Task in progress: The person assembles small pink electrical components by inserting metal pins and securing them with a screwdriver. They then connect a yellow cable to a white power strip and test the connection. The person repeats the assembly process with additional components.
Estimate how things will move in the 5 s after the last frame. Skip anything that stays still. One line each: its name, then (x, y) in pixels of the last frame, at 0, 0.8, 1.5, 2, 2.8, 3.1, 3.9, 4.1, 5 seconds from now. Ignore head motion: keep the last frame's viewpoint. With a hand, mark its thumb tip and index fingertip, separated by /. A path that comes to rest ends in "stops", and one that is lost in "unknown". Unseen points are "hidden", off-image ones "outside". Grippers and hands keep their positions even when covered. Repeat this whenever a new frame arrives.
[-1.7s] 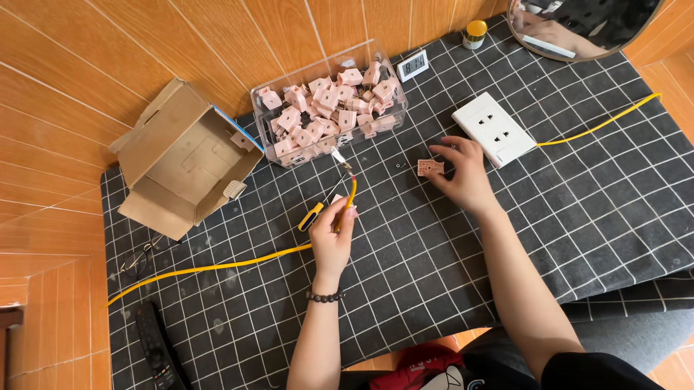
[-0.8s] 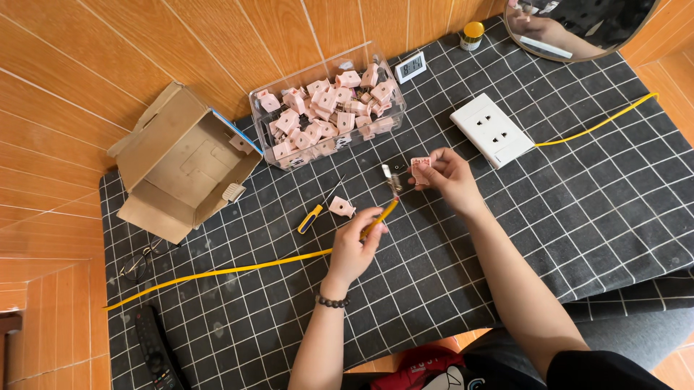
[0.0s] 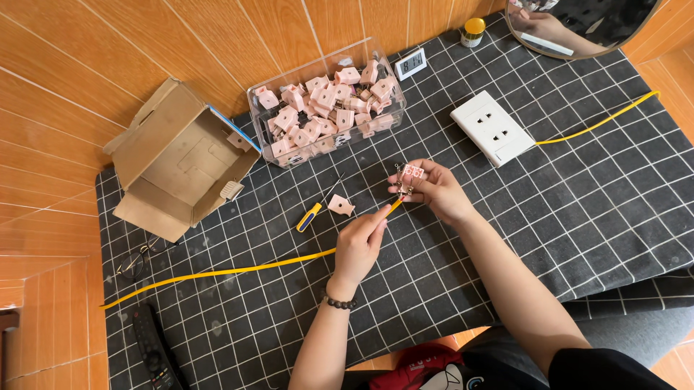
yellow cable with metal prongs: (271, 264) (269, 266) (270, 267) (270, 266) (271, 267) (271, 265) (271, 279) (270, 281) (269, 271)
pink plug housing base: (412, 174) (399, 178) (396, 181) (398, 181) (400, 179) (398, 180) (376, 212) (376, 215) (383, 196)
left hand: (382, 222)/(390, 206) (373, 216)/(380, 203) (372, 216)/(379, 203) (374, 218)/(382, 204) (375, 217)/(385, 203) (376, 218)/(386, 204) (367, 210)/(370, 200) (368, 212)/(372, 203) (354, 215)/(341, 198)
right hand: (404, 176)/(399, 170) (397, 193)/(384, 172) (388, 191)/(381, 172) (390, 186)/(383, 176) (400, 174)/(385, 172) (392, 177)/(381, 175) (368, 216)/(367, 220) (367, 221)/(367, 225) (374, 196)/(366, 195)

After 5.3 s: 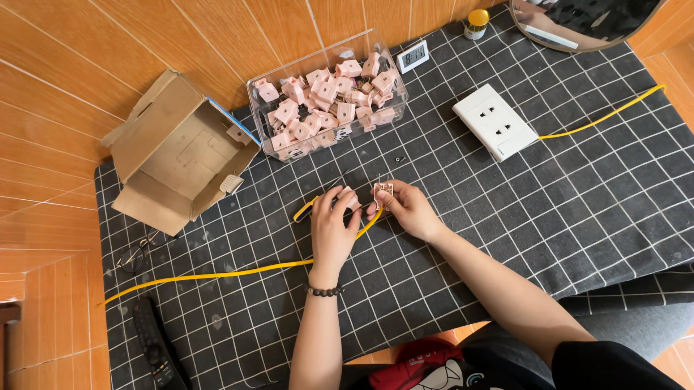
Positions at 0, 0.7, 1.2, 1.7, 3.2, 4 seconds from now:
yellow cable with metal prongs: (269, 266) (270, 269) (269, 270) (270, 272) (269, 283) (269, 284)
pink plug housing base: (383, 192) (382, 194) (383, 201) (381, 199) (372, 227) (375, 226)
pink plug housing cover: (351, 200) (370, 198) (378, 200) (377, 198) (370, 226) (373, 225)
left hand: (358, 211)/(354, 194) (372, 214)/(371, 197) (379, 216)/(385, 203) (376, 216)/(382, 203) (371, 213)/(363, 234) (375, 212)/(368, 231)
right hand: (372, 192)/(365, 192) (377, 195)/(369, 194) (378, 199)/(370, 200) (379, 207)/(365, 204) (380, 202)/(375, 184) (392, 183)/(389, 173)

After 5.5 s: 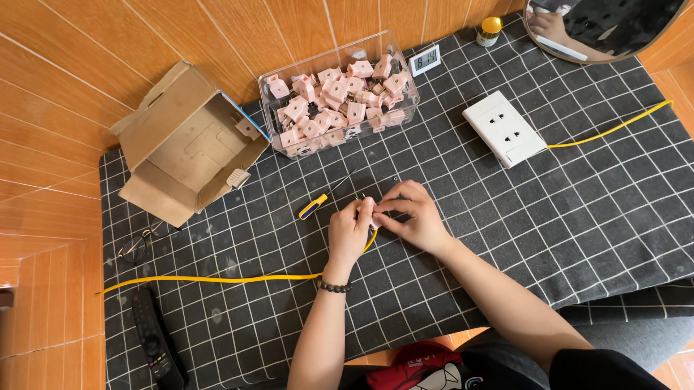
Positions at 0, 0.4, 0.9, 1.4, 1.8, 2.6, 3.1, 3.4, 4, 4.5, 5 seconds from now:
yellow cable with metal prongs: (267, 277) (268, 277) (268, 278) (270, 277) (270, 279) (271, 280) (270, 279) (271, 279) (272, 259) (272, 249) (270, 249)
pink plug housing base: (373, 217) (374, 214) (372, 217) (374, 217) (376, 222) (378, 225) (370, 222) (372, 219) (399, 181) (418, 160) (414, 159)
pink plug housing cover: (371, 214) (372, 213) (370, 216) (372, 215) (373, 221) (377, 225) (368, 222) (370, 217) (398, 180) (418, 159) (414, 158)
yellow and blue screwdriver: (316, 205) (316, 205) (316, 205) (316, 205) (316, 205) (316, 205) (316, 205) (316, 205) (320, 203) (345, 203) (349, 209)
left hand: (369, 198)/(371, 216) (366, 198)/(370, 215) (365, 201)/(364, 221) (371, 206)/(364, 228) (372, 205)/(366, 232) (374, 210)/(370, 233) (361, 203)/(358, 231) (366, 205)/(362, 229) (323, 211)/(319, 193) (354, 205)/(347, 192) (356, 207)/(354, 199)
right hand: (374, 215)/(377, 211) (370, 219)/(373, 197) (375, 227)/(372, 218) (366, 228)/(379, 237) (398, 184)/(399, 176) (376, 212)/(372, 218) (375, 216)/(367, 218) (366, 230)/(364, 219) (393, 189)/(396, 184) (412, 166)/(413, 163) (407, 168)/(410, 160)

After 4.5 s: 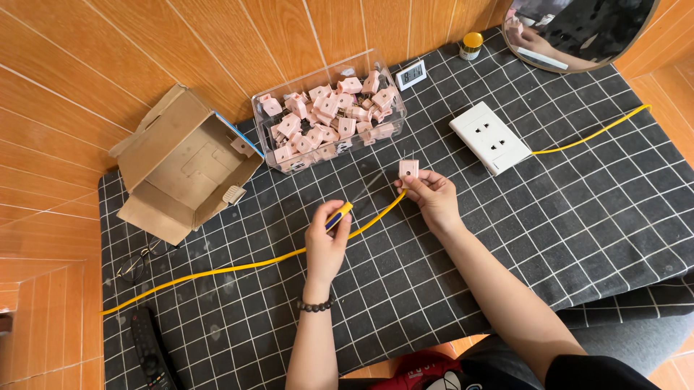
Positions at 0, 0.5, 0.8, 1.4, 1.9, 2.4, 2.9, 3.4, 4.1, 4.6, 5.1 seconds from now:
pink plug housing base: (409, 170) (405, 169) (402, 172) (400, 175) (401, 178) (401, 182) (401, 184) (400, 180) stops
pink plug housing cover: (409, 169) (405, 168) (402, 172) (399, 175) (395, 178) stops
yellow and blue screwdriver: (339, 214) (343, 220) (344, 222) (350, 227) (351, 224) (349, 219) (351, 222) (355, 228) (344, 229) (355, 231) (355, 226)
left hand: (349, 216)/(341, 203) (350, 217)/(348, 210) (353, 219)/(346, 210) (362, 222)/(355, 214) (362, 219)/(357, 213) (359, 215)/(354, 208) (353, 216)/(354, 212) (369, 225)/(362, 215) (357, 222)/(349, 216) (362, 227)/(365, 224) (361, 225)/(365, 220)
right hand: (403, 176)/(405, 173) (399, 178)/(402, 170) (399, 180)/(399, 175) (395, 186)/(397, 178) (391, 190)/(399, 180) (392, 193)/(403, 184) (392, 194)/(404, 186) (389, 192)/(398, 184) stops

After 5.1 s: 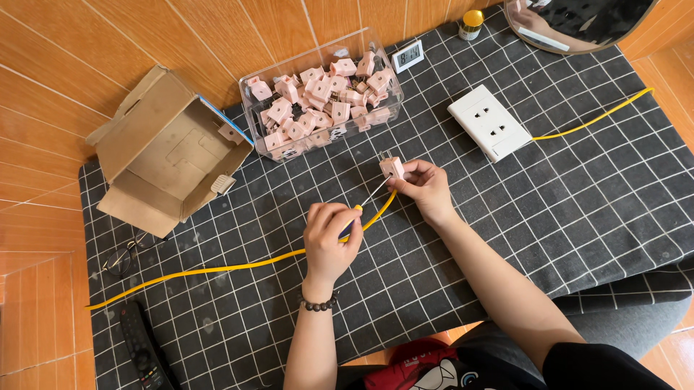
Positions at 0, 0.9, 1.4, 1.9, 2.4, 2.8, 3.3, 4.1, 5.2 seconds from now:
yellow and blue screwdriver: (351, 217) (349, 211) (345, 216) (349, 217) (350, 216) (349, 214) (348, 212) (337, 212) (351, 218)
left hand: (358, 216)/(361, 210) (356, 209)/(351, 199) (352, 212)/(348, 203) (359, 215)/(355, 204) (361, 214)/(358, 202) (348, 207)/(351, 204) (353, 210)/(349, 198) (350, 210)/(340, 198) (361, 215)/(354, 207)

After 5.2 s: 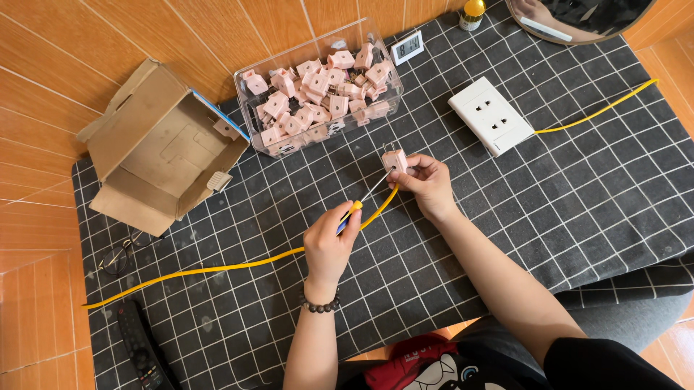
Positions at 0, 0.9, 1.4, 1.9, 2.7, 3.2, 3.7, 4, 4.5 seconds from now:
left hand: (359, 212)/(352, 204) (347, 201)/(349, 196) (346, 205)/(341, 189) (352, 205)/(349, 183) (344, 205)/(334, 184) (356, 205)/(348, 187) (351, 204)/(344, 187) (350, 204)/(341, 186) (359, 206)/(357, 190)

